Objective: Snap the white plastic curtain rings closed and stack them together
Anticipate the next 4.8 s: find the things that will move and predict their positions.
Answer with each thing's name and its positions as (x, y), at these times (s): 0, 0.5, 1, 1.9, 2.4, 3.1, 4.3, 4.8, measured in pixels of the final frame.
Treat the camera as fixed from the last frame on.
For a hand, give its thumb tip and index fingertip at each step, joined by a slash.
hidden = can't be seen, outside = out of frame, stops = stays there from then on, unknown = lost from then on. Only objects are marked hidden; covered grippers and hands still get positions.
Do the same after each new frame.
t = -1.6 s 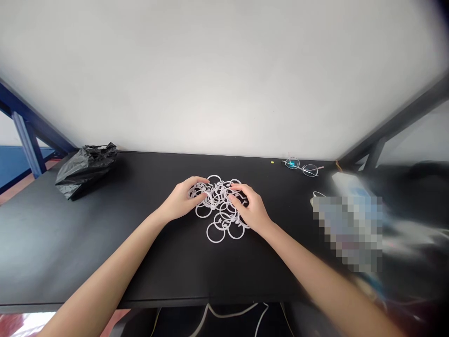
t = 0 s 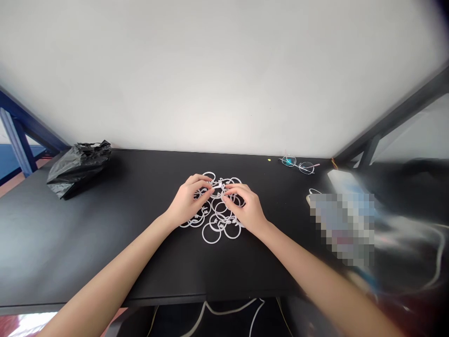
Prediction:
left hand: (213, 190)/(213, 193) (209, 183)/(210, 185) (217, 195)/(215, 195) (203, 179)/(202, 184) (201, 175)/(200, 192) (206, 181)/(195, 206) (201, 176)/(192, 198) (201, 175)/(193, 198)
right hand: (225, 197)/(224, 198) (228, 195)/(226, 195) (224, 201)/(227, 192) (228, 197)/(228, 200) (229, 196)/(227, 193) (227, 199)/(225, 199) (235, 193)/(233, 192) (238, 193)/(235, 194)

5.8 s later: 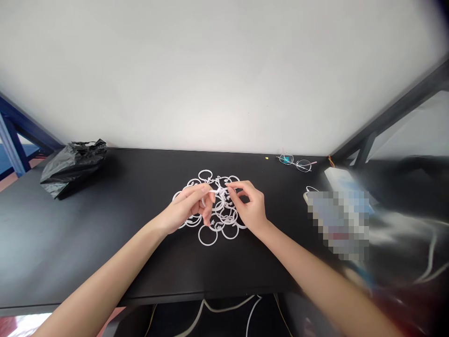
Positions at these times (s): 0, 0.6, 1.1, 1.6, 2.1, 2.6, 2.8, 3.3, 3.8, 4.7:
white plastic curtain ring: (217, 192) (215, 197) (214, 195) (213, 195) (211, 195) (209, 197) (209, 197) (200, 186) (159, 181) (158, 183)
left hand: (211, 186)/(211, 202) (219, 195)/(219, 205) (222, 207)/(223, 189) (219, 208)/(221, 186) (218, 206)/(219, 189) (216, 206)/(218, 193) (216, 207)/(218, 196) (208, 194)/(208, 183) (166, 181)/(161, 182) (190, 194)/(194, 185)
right hand: (231, 189)/(226, 188) (223, 202)/(221, 198) (231, 195)/(224, 194) (231, 197)/(226, 196) (229, 199)/(226, 198) (226, 200)/(225, 199) (226, 201)/(227, 200) (230, 194)/(227, 192) stops

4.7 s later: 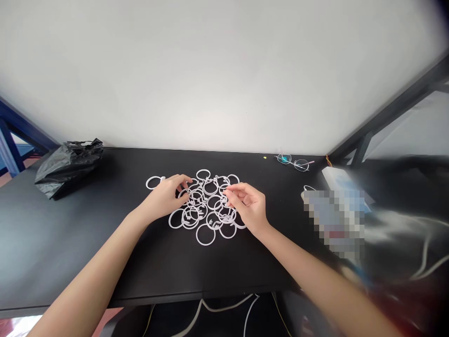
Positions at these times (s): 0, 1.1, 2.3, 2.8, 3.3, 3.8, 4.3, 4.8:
white plastic curtain ring: (188, 190) (193, 186) (211, 193) stops
left hand: (188, 193)/(192, 184) (193, 179)/(199, 178) (214, 201)/(215, 188) (213, 202)/(210, 186) (214, 201)/(211, 187) (215, 202)/(211, 186) stops

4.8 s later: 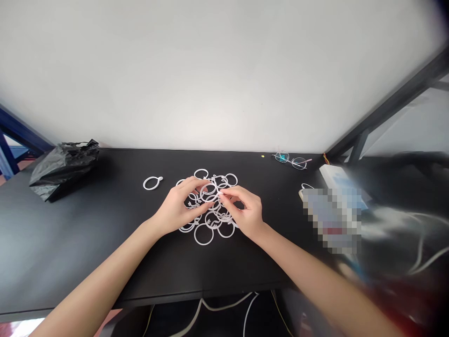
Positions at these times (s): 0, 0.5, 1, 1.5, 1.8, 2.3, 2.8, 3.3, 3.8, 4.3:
white plastic curtain ring: (209, 192) (203, 188) (152, 179) stops
white plastic curtain ring: hidden hidden (184, 187) (184, 187) (184, 187) (187, 178) (180, 184) (198, 187) (206, 190) (209, 191)
left hand: (212, 202)/(212, 184) (207, 195)/(202, 184) (160, 180)/(147, 176) (167, 176)/(162, 168) (182, 185)/(184, 183) (185, 190)/(184, 185) (184, 190)/(180, 194) (194, 185)/(194, 194) (200, 187)/(200, 195) (205, 188)/(212, 184)

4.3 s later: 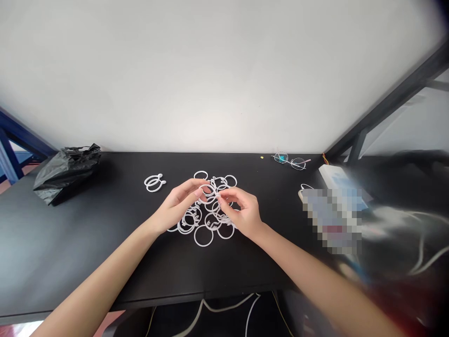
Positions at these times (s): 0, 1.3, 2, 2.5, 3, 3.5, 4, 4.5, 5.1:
white plastic curtain ring: (208, 193) (203, 196) (169, 175) (162, 187) stops
white plastic curtain ring: hidden hidden hidden hidden hidden (193, 196) (194, 195) (211, 190) (210, 199)
left hand: (204, 189)/(211, 185) (209, 206)/(209, 189) (176, 178)/(173, 169) (172, 187)/(164, 183) (185, 187)/(184, 183) (197, 196)/(197, 194) (199, 196)/(201, 190) (211, 207)/(213, 189) (212, 208)/(209, 202)
right hand: (220, 200)/(218, 198) (220, 201)/(214, 201) (221, 199)/(216, 197) (221, 200)/(216, 201) (221, 201)/(216, 203) (220, 201)/(215, 203) (220, 201)/(215, 203) (222, 201)/(217, 188) (216, 206)/(212, 210)

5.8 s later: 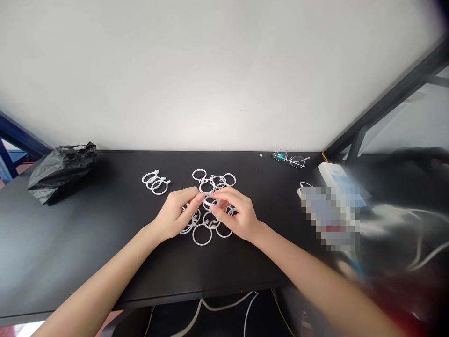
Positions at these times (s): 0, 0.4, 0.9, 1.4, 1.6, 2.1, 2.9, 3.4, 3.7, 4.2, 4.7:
white plastic curtain ring: (209, 201) (209, 199) (202, 193) (152, 174) (152, 178) (157, 180) stops
white plastic curtain ring: (199, 175) (199, 175) (199, 175) (199, 175) (199, 175) (199, 175) (198, 169) (210, 192) (210, 193) (204, 192) (205, 193)
left hand: (202, 194)/(195, 212) (201, 191)/(196, 214) (195, 188)/(190, 204) (160, 172)/(157, 175) (159, 176)/(155, 180) (168, 175)/(163, 178) (194, 166)/(196, 166) (209, 190)/(205, 190) (219, 200)/(218, 189) (208, 205)/(207, 186) (210, 203)/(209, 187)
right hand: (213, 209)/(209, 201) (212, 208)/(206, 198) (211, 207)/(207, 197) (212, 206)/(208, 198) (212, 206)/(208, 199) (213, 205)/(209, 198) (216, 204)/(210, 199) (217, 201)/(215, 200) (219, 195)/(219, 196) (219, 197)/(215, 196) (219, 196)/(215, 197)

